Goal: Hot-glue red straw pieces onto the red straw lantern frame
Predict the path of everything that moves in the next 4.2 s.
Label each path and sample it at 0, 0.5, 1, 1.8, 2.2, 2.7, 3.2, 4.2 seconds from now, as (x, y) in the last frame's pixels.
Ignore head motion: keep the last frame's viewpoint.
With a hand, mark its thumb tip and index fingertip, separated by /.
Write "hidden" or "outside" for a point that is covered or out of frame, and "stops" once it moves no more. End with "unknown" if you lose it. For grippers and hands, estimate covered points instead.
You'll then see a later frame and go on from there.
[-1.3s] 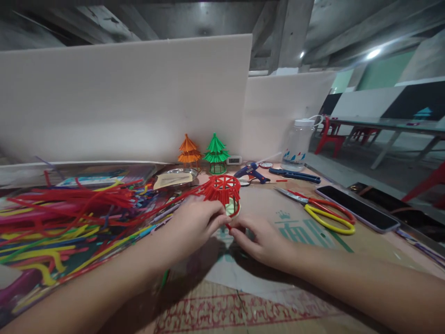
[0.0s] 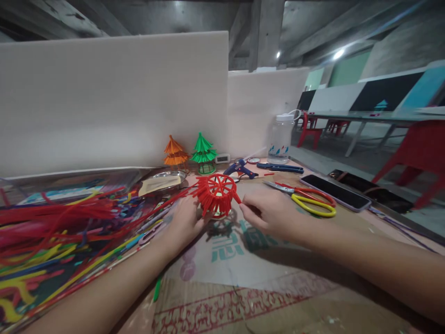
right hand: (241, 205)/(249, 216) (238, 206)/(241, 213) (236, 210)/(237, 198) (235, 213)/(228, 201) (236, 209)/(230, 200) (245, 196)/(233, 192) (243, 193)/(242, 197) (223, 192)/(227, 198)

